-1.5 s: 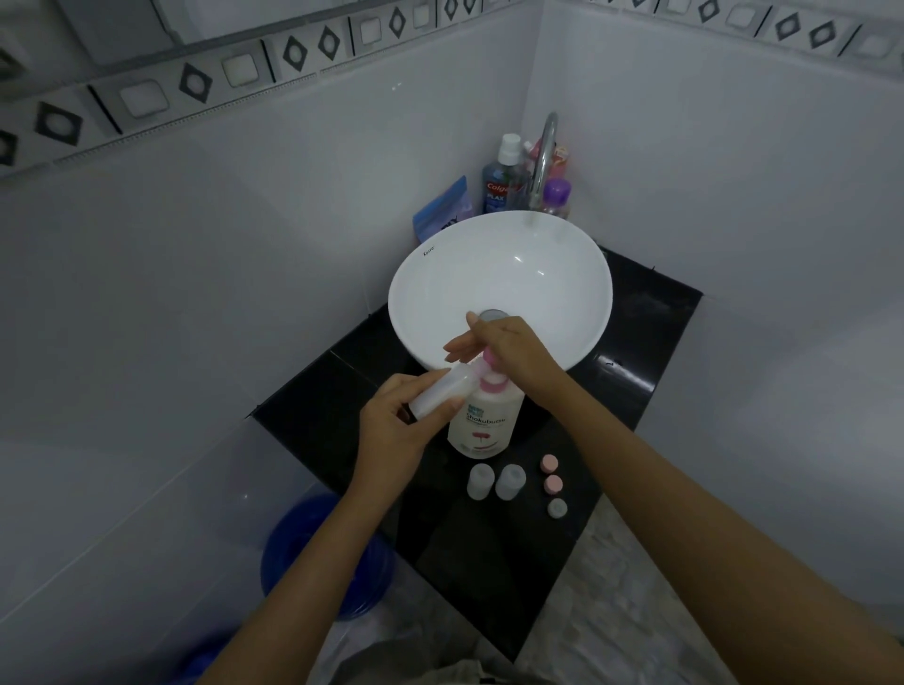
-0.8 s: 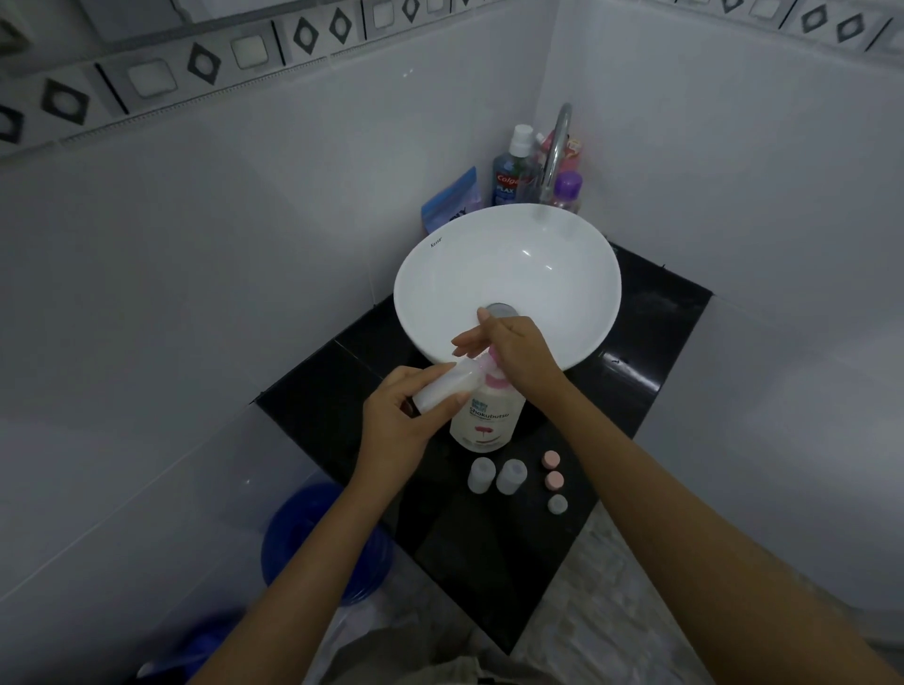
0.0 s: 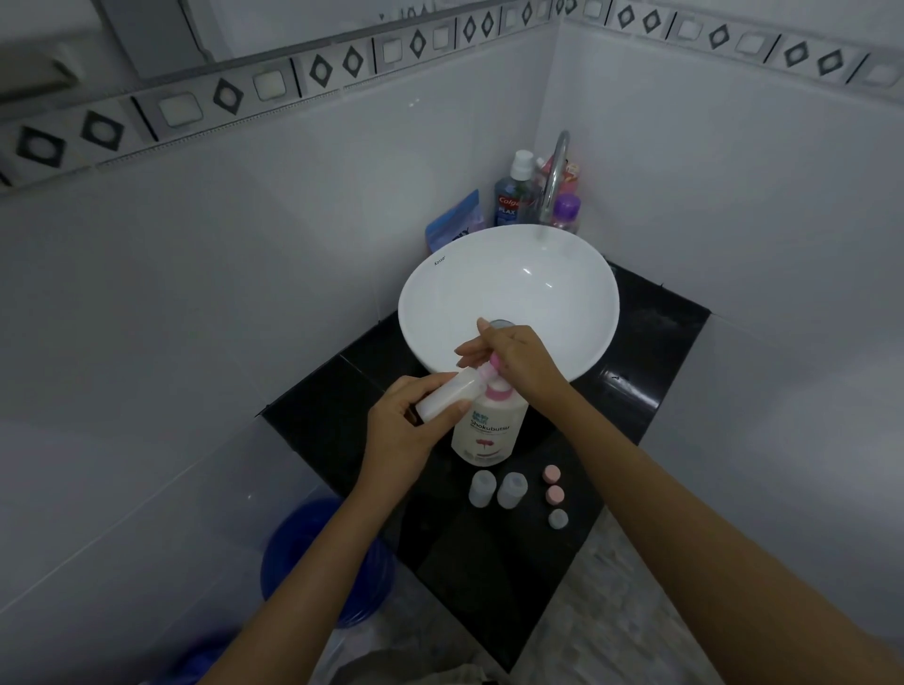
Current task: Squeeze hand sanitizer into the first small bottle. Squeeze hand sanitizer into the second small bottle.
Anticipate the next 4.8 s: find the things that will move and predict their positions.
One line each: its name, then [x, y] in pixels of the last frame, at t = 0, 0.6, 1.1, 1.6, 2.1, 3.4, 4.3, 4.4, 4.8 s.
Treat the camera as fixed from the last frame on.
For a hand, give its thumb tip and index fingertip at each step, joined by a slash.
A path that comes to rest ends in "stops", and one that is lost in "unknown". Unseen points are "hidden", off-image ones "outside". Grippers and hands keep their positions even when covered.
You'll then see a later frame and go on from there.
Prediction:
small translucent bottle: [452, 394] [452, 399] [452, 396] [450, 393] [449, 397] [443, 469] [445, 474] stops
small translucent bottle: [482, 489] [482, 489] [482, 489] [482, 489] [482, 489] [482, 489] [482, 486] [484, 484] [457, 424]
left hand: [463, 404]/[456, 371] [464, 409]/[455, 378] [465, 405]/[458, 373] [463, 403]/[456, 371] [461, 412]/[452, 378] [451, 483]/[446, 458] [487, 495]/[480, 465] [487, 490]/[481, 465] [468, 440]/[455, 415]

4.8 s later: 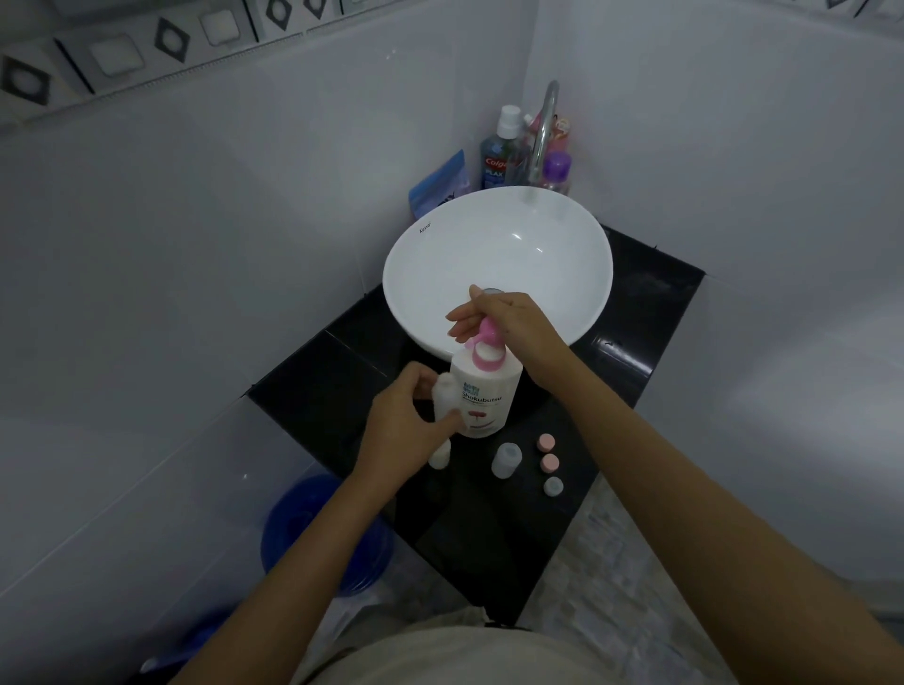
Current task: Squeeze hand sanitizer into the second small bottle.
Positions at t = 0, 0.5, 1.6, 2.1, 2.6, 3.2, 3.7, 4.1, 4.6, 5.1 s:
small translucent bottle: [446, 397] [448, 377] [443, 369] [442, 361] [439, 357] [438, 357] [436, 353] [437, 362] stops
left hand: [460, 413]/[445, 388] [465, 388]/[454, 361] [462, 378]/[454, 348] stops
right hand: [472, 289]/[451, 320] [470, 295]/[450, 323] [468, 308]/[448, 340] [473, 296]/[447, 332] [471, 290]/[447, 327] [474, 292]/[449, 324] [472, 289]/[448, 320] [467, 301]/[446, 334] stops

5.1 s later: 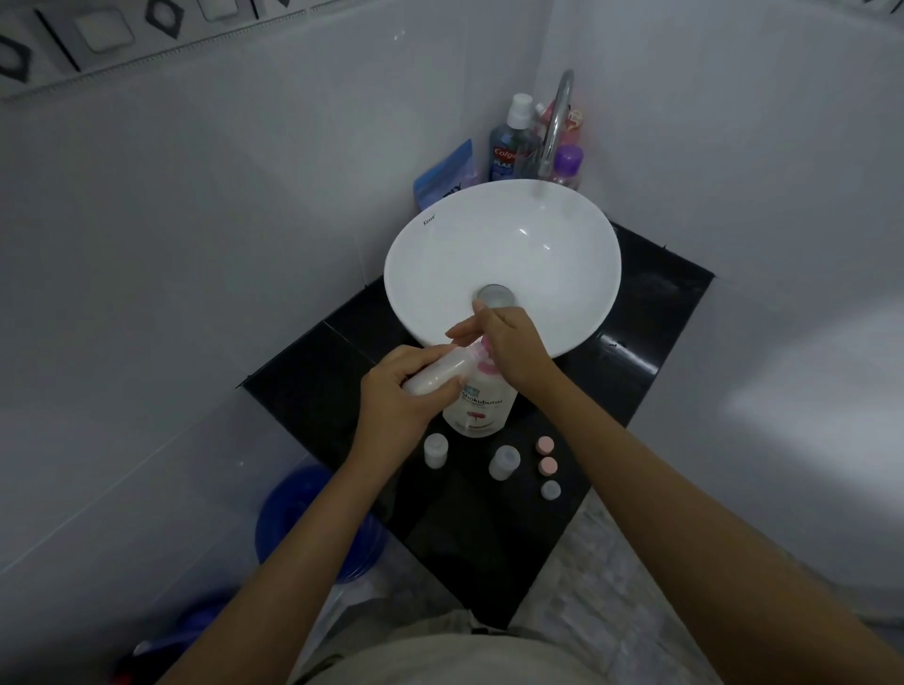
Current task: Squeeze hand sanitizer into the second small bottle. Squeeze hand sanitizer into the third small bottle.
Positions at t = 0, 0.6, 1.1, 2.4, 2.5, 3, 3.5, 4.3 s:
small translucent bottle: [441, 371] [440, 371] [437, 368] [466, 442] [466, 445] [465, 454] [469, 452] hidden
left hand: [459, 379]/[453, 345] [461, 377]/[450, 343] [456, 377]/[447, 339] [475, 453]/[477, 426] [476, 456]/[473, 427] [474, 464]/[471, 433] [480, 464]/[471, 434] [511, 485]/[496, 454]

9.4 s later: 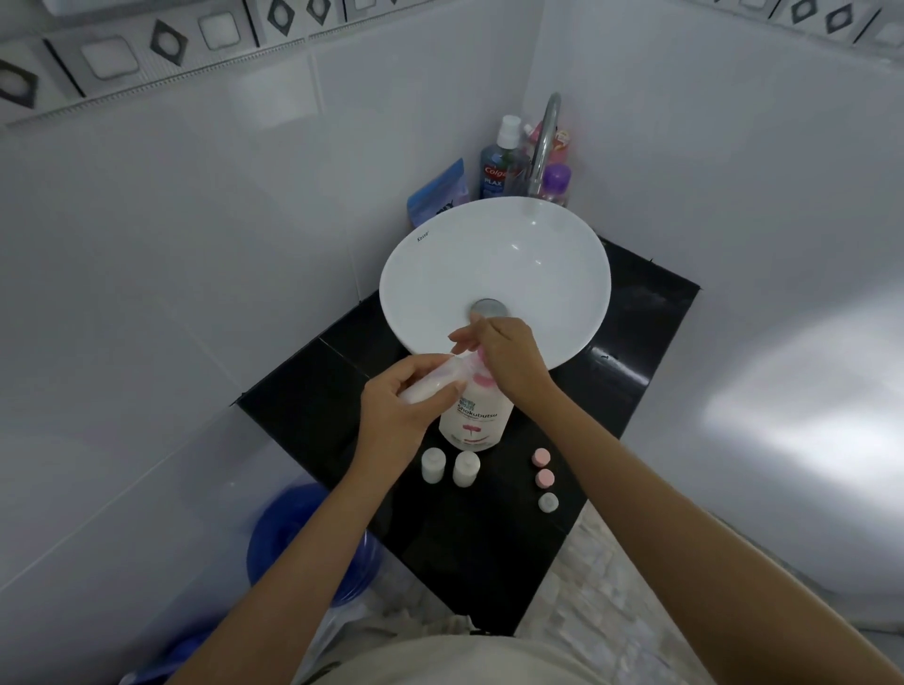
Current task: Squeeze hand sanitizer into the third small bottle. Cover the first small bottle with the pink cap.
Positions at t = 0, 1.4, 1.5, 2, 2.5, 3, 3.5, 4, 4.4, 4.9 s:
small translucent bottle: [438, 379] [434, 372] [430, 372] [421, 378] [419, 384] [419, 398] [423, 422] [430, 456] [437, 466] [458, 475]
small pink cap: [541, 458] [541, 458] [541, 458] [541, 458] [541, 458] [541, 458] [541, 458] [539, 459] [539, 451] [511, 465]
left hand: [460, 383]/[454, 358] [455, 376]/[445, 349] [450, 376]/[441, 349] [441, 384]/[432, 353] [436, 390]/[426, 357] [435, 403]/[427, 371] [439, 428]/[430, 398] [443, 461]/[436, 433] [452, 473]/[448, 446] [478, 485]/[474, 454]
right hand: [474, 313]/[450, 339] [478, 308]/[448, 330] [479, 306]/[448, 330] [480, 307]/[450, 332] [480, 300]/[449, 328] [494, 284]/[458, 312] [579, 356]/[546, 368] [529, 446]/[546, 454] [538, 445]/[537, 450] [515, 470]/[504, 444]

